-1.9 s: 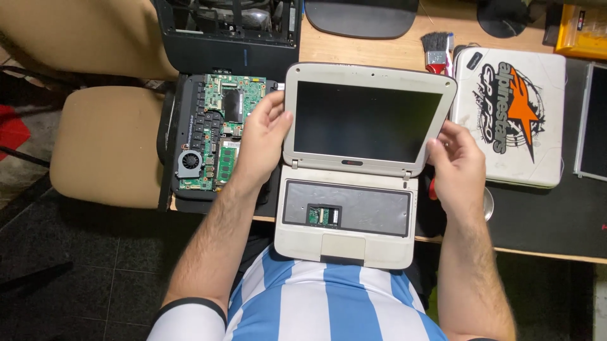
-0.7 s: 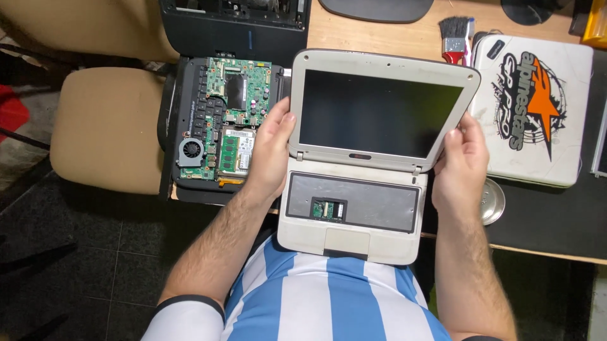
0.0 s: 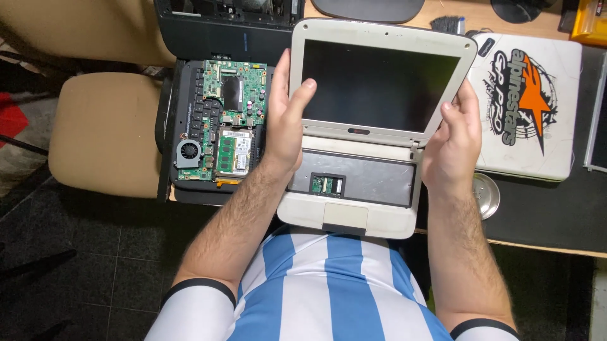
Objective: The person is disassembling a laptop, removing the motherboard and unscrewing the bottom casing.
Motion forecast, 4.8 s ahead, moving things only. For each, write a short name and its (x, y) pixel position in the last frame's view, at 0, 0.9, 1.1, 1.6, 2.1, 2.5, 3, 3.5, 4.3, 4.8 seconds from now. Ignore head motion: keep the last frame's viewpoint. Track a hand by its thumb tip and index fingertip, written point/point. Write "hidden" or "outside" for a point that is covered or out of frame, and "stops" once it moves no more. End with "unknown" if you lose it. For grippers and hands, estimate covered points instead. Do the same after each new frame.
gray netbook with star sticker: (362, 137) (354, 182) (352, 182) (353, 171) (353, 171) (353, 171) (353, 171) (353, 171) (406, 173) (329, 140)
thin gray display cable: hidden (272, 149) (272, 149) (272, 149) (275, 141) (196, 134) (193, 78) (195, 98) stops
left hand: (310, 83)/(290, 50) (303, 232)/(290, 199) (299, 234)/(290, 210) (304, 205)/(296, 193) (274, 149)/(265, 155) (207, 124)/(202, 140) (195, 79)/(194, 92) (242, 138)/(229, 158) (372, 218)/(364, 153) (251, 172)/(327, 143)
right hand: (444, 104)/(456, 69) (430, 243)/(431, 200) (415, 244)/(422, 211) (410, 223)/(406, 217) (408, 215)/(404, 214) (403, 214)/(403, 212) (387, 222)/(399, 209) (401, 213)/(412, 204) (536, 245)/(463, 173) (335, 226)/(347, 175)

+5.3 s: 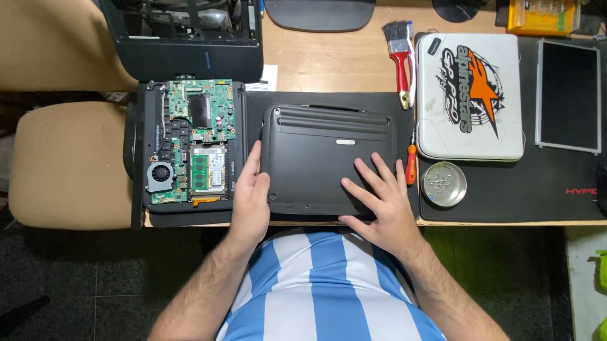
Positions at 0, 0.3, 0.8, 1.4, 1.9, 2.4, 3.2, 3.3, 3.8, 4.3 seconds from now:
gray netbook with star sticker: (328, 163) (328, 165) (330, 170) (333, 172) (324, 181) stops
black laptop battery: (332, 119) (331, 125) (332, 132) (334, 131) (325, 141) stops
left hand: (263, 176)/(255, 144) (277, 192)/(265, 146) (306, 211)/(280, 162) (346, 185)/(341, 149) (337, 195)/(337, 162) (341, 195)/(342, 161) (345, 198)/(344, 162) (346, 198)/(342, 161) (309, 154)/(307, 131) (305, 150)/(313, 145)
right hand: (339, 217)/(340, 181) (343, 217)/(343, 184) (344, 222)/(348, 190) (359, 184)/(389, 149) (354, 194)/(380, 156) (357, 179)/(381, 141) (358, 179)/(377, 142) (359, 179)/(378, 143) (351, 160)/(348, 136) (349, 152)/(347, 137)

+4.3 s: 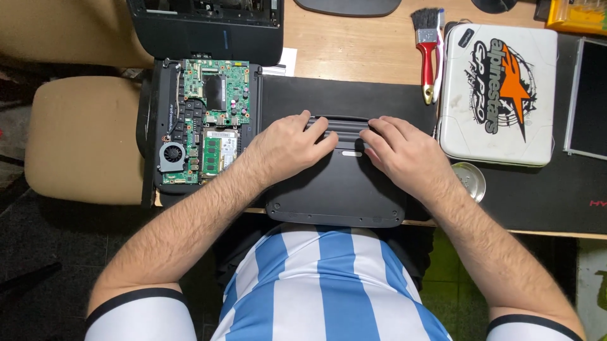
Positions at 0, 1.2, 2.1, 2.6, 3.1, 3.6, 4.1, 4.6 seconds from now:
black laptop battery: (341, 131) (342, 132) (333, 140) (350, 63) outside outside outside hidden
left hand: (321, 141)/(329, 136) (328, 142)/(353, 127) (304, 129)/(301, 124) (324, 144)/(306, 114) (340, 162)/(333, 146) (338, 163)/(332, 146) (338, 163)/(333, 145) (333, 151)/(330, 154)
right hand: (366, 147)/(365, 131) (368, 154)/(366, 133) (362, 154)/(361, 120) (360, 81)/(356, 58) (353, 16)/outside (316, 56)/(331, 6) (308, 26)/outside (399, 78)/(400, 59)

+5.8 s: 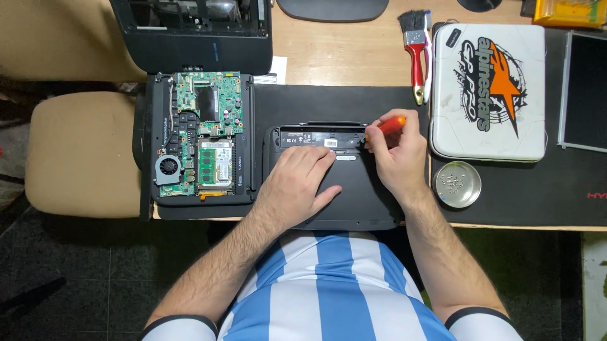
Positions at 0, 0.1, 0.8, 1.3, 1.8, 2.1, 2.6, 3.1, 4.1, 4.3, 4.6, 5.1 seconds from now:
orange-handled screwdriver: (390, 126) (391, 126) (390, 126) (375, 135) (383, 130) (385, 136) (385, 131) (384, 136) stops
right hand: (370, 126)/(384, 120) (369, 127)/(386, 117) (375, 130)/(394, 104) (385, 130)/(378, 109) (401, 125)/(378, 116) (387, 132)/(394, 126) (404, 124)/(379, 117) (408, 128)/(388, 119) (389, 132)/(383, 119) (387, 131)/(380, 118) (387, 134)/(378, 118) (385, 133)/(378, 130)

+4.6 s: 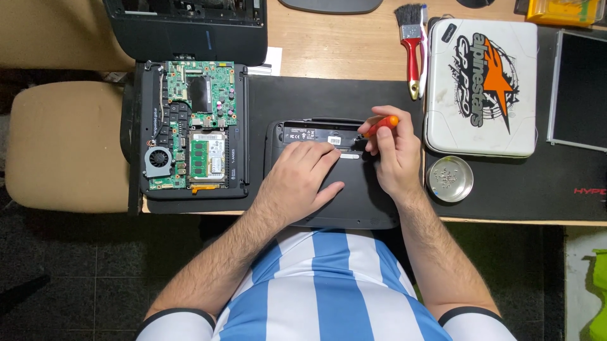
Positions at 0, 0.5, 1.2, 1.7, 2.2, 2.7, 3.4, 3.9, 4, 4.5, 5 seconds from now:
orange-handled screwdriver: (381, 126) (383, 129) (385, 130) (382, 131) (376, 132) (382, 126) (387, 126) (458, 159) (489, 166) (497, 160) (398, 117)
right hand: (384, 126)/(375, 111) (382, 126)/(375, 122) (385, 126)/(377, 123) (373, 129)/(376, 117) (370, 134)/(378, 123) (374, 126)/(375, 117) (385, 124)/(381, 115) (433, 153)/(442, 149) (459, 162)/(464, 159) (474, 156)/(473, 156) (382, 118)/(406, 97)

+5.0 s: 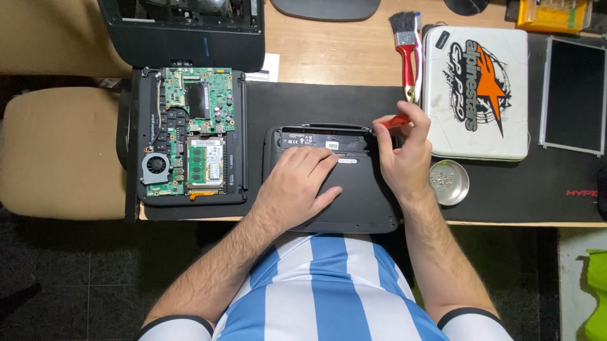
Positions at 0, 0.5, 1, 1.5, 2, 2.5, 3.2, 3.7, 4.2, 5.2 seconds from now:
orange-handled screwdriver: (395, 122) (388, 129) (388, 129) (389, 140) (389, 137) (391, 130) (419, 142) (493, 164) (456, 147) (324, 126)
left hand: (339, 187)/(337, 158) (339, 186)/(336, 157) (338, 187)/(336, 158) (338, 186)/(336, 157) (339, 187)/(336, 158) (338, 187)/(336, 158) (338, 187)/(336, 158) (339, 189)/(335, 159) (332, 175)/(323, 155) (324, 169)/(310, 149)
right hand: (379, 123)/(402, 103) (373, 129)/(394, 116) (395, 129)/(390, 103) (402, 134)/(400, 125) (397, 138)/(396, 129) (411, 131)/(387, 116) (444, 143)/(428, 128) (472, 160)/(474, 167) (435, 146)/(423, 155) (311, 130)/(324, 118)

